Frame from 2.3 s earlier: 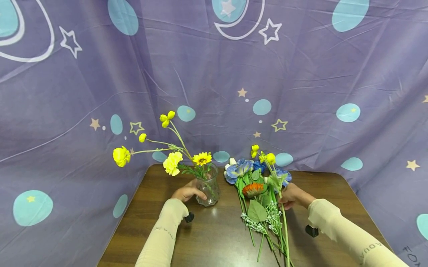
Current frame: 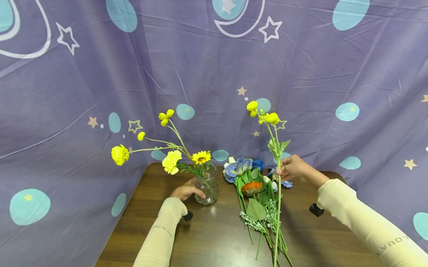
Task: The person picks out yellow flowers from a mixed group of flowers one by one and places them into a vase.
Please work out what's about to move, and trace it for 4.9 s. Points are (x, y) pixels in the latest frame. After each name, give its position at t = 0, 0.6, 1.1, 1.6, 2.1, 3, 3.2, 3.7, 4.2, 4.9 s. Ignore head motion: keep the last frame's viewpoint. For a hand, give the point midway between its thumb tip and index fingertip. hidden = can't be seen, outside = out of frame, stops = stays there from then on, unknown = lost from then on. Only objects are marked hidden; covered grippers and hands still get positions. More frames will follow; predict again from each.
long-stemmed yellow flower spray: (279, 158) (280, 147) (277, 144) (276, 137) (275, 131) (284, 111) (285, 107) (288, 95) (282, 91) (277, 92)
right hand: (271, 173) (271, 162) (269, 160) (266, 153) (264, 144) (266, 122) (266, 117) (269, 105) (264, 102) (258, 104)

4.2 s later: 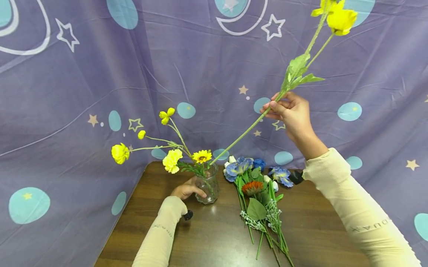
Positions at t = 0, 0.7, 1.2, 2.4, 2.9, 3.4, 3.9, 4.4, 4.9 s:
long-stemmed yellow flower spray: (285, 90) (280, 91) (271, 93) (253, 98) (250, 99) (247, 102) (241, 108) (235, 115) (231, 121)
right hand: (266, 101) (260, 103) (253, 105) (238, 111) (236, 112) (234, 115) (229, 120) (223, 126) (220, 133)

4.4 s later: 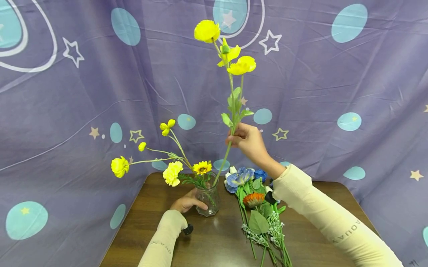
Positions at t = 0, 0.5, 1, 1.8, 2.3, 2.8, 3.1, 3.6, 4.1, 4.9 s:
long-stemmed yellow flower spray: (234, 125) (231, 131) (226, 136) (225, 140) (225, 141) (229, 140) (229, 141) (223, 140) stops
right hand: (222, 137) (220, 143) (217, 147) (214, 151) (214, 153) (217, 152) (217, 152) (212, 152) stops

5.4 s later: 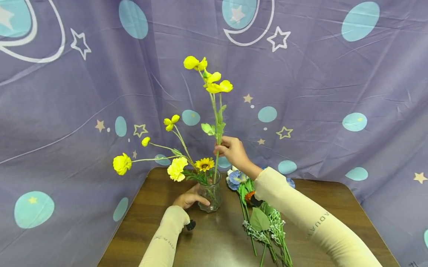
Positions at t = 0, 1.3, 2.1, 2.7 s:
long-stemmed yellow flower spray: (219, 136) (211, 136) (208, 135) (208, 135)

